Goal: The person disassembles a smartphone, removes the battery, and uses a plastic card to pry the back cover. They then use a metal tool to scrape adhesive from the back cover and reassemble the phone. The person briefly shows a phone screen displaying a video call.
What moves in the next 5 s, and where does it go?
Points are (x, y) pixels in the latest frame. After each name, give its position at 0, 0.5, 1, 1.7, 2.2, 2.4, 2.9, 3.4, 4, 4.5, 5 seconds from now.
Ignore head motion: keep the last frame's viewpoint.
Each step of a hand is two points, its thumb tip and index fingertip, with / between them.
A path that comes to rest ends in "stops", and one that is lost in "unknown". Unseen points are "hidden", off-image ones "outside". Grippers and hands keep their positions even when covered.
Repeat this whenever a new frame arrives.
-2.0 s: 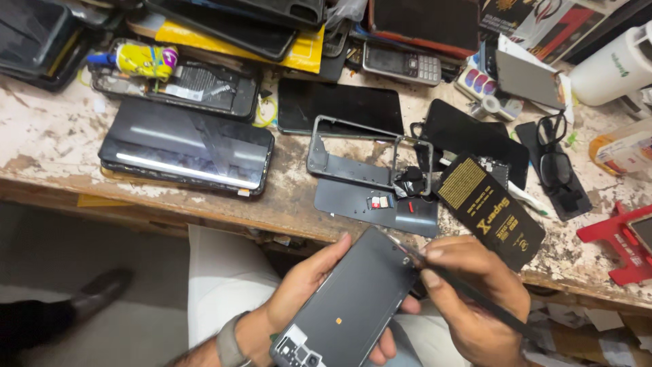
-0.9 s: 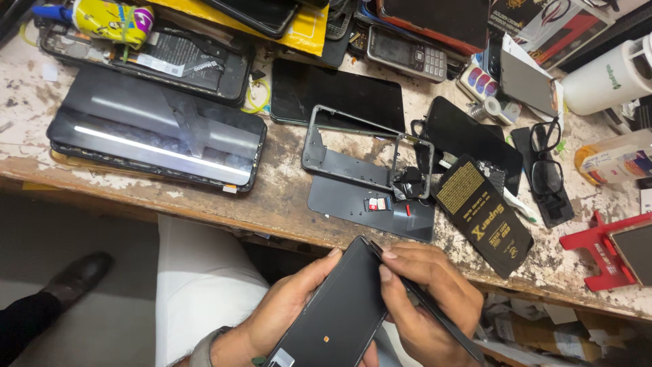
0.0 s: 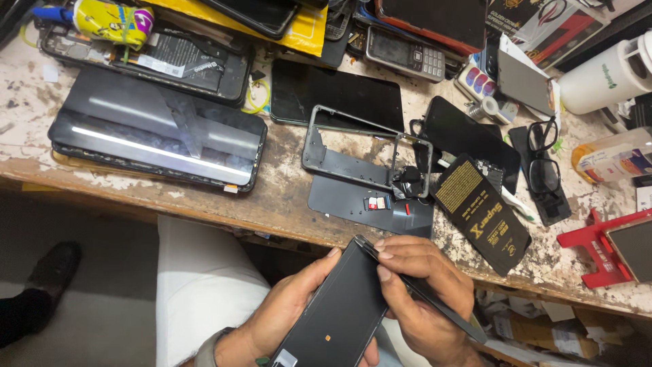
black smartphone display panel: (335, 313) (330, 317) (326, 331) (318, 349) outside outside (350, 343) (294, 302) (282, 279) (283, 265) (281, 257)
black metal tweezers: (422, 292) (422, 322) (406, 357) outside (453, 325) (440, 343) (463, 325) (432, 337) (358, 304) (351, 276) (346, 267)
left hand: (327, 250)/(371, 294) (326, 253)/(374, 314) (326, 258)/(364, 292) (322, 277)/(354, 299) (340, 302)/(380, 357) (368, 336)/(390, 350) outside/(366, 294) (307, 319)/(308, 269) (302, 290)/(306, 260) (297, 277)/(302, 251) (296, 270)/(299, 247)
right hand: (382, 267)/(386, 259) (371, 285)/(373, 280) (349, 320)/(353, 316) (329, 363)/(334, 364) (401, 346)/(397, 334) outside/(399, 338) (418, 316)/(437, 297) (418, 326)/(403, 275) (331, 288)/(338, 274) (319, 260)/(327, 247) (321, 253)/(332, 240)

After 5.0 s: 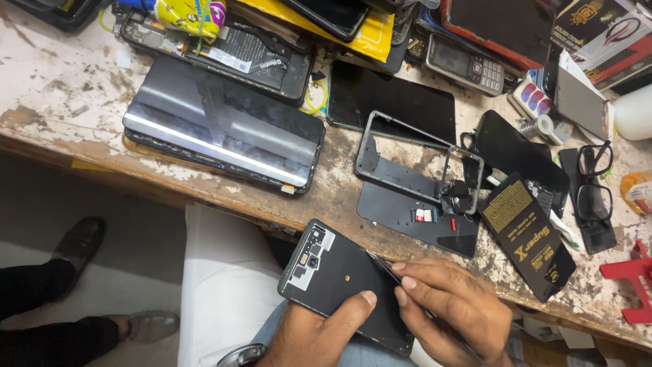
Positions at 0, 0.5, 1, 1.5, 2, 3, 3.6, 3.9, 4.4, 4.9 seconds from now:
black smartphone display panel: (349, 285) (358, 291) (352, 289) (354, 286) (351, 286) (381, 328) (377, 341) (369, 341) (367, 346) (370, 338)
black metal tweezers: (428, 310) (430, 311) (422, 310) (405, 294) (406, 289) (476, 321) (453, 336) (421, 332) (425, 323) (424, 330)
left hand: (366, 302)/(367, 276) (376, 306)/(374, 279) (368, 305)/(364, 262) (371, 302)/(360, 254) (375, 302)/(375, 261) (389, 350)/(397, 315) (379, 361)/(394, 344) (368, 356)/(384, 331) (370, 364)/(389, 335) (371, 353)/(386, 327)
right hand: (397, 288)/(415, 280) (402, 303)/(413, 289) (389, 297)/(401, 285) (367, 281)/(375, 266) (355, 271)/(363, 258) (436, 302)/(445, 290) (412, 315)/(415, 302) (390, 321)/(389, 304) (376, 314)/(383, 307) (383, 316)/(387, 307)

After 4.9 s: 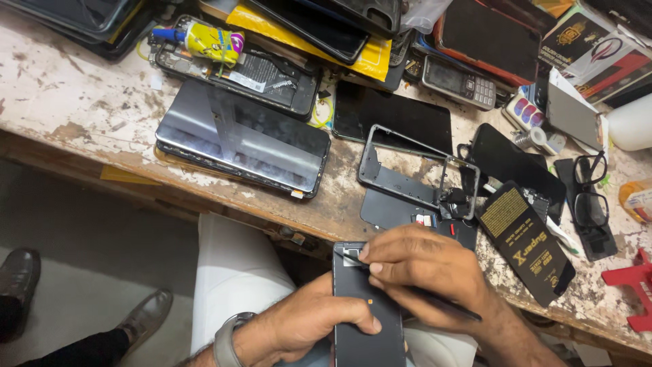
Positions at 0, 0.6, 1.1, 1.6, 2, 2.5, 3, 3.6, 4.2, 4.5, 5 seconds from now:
black smartphone display panel: (369, 309) (369, 314) (381, 338) outside outside (366, 340) (330, 290) (336, 275) stops
black metal tweezers: (413, 288) (424, 306) (449, 332) outside (592, 340) (501, 321) (496, 330) (480, 318) (482, 325) (489, 324) (487, 323)
left hand: (370, 319)/(383, 300) (371, 326)/(386, 299) (382, 354)/(395, 328) outside outside outside/(400, 282) (355, 299)/(350, 273) (357, 278)/(349, 253) stops
right hand: (378, 280)/(381, 269) (380, 302)/(384, 290) (404, 333)/(407, 325) (480, 353)/(468, 335) (523, 353)/(526, 329) (454, 320)/(456, 295) (475, 322)/(463, 290) (456, 312)/(458, 293) (446, 309)/(445, 288) (453, 308)/(452, 288) (452, 311)/(450, 291)

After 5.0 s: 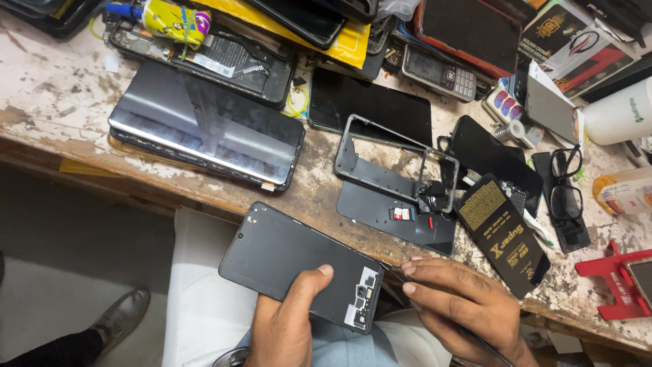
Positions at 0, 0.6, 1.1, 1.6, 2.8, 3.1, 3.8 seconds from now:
black smartphone display panel: (302, 267) (296, 265) (293, 263) (284, 262) (287, 271) (289, 273) (288, 264)
black metal tweezers: (448, 317) (403, 303) (406, 296) (363, 284) (304, 260) (309, 250) (315, 239)
left hand: (321, 270)/(316, 244) (318, 269)/(316, 244) (316, 266)/(314, 239) (303, 267)/(308, 242) (305, 282)/(310, 249) stops
right hand: (415, 305)/(411, 285) (376, 290)/(372, 270) (376, 289)/(370, 267) (337, 272)/(327, 252) (277, 240)/(267, 219) (273, 232)/(264, 214) (272, 225)/(268, 212)

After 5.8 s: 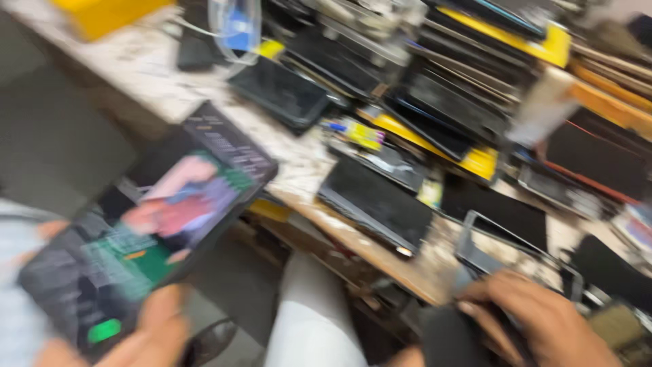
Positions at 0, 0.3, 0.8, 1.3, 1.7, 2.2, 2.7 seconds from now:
black smartphone display panel: (448, 338) (462, 348) (438, 348) (447, 362) outside outside outside
black metal tweezers: (504, 326) (498, 273) (506, 236) hidden hidden hidden hidden
left hand: (233, 290)/(284, 249) (102, 288)/(141, 240) (95, 281)/(155, 229) (115, 289)/(136, 250) (102, 308)/(84, 280) (102, 300)/(150, 254) (76, 330)/outside
right hand: (471, 317)/(467, 299) (496, 308)/(489, 289) (483, 268)/(492, 264) (486, 273)/(498, 269) (494, 276)/(498, 271) (483, 277)/(484, 272) (509, 320)/(492, 294)

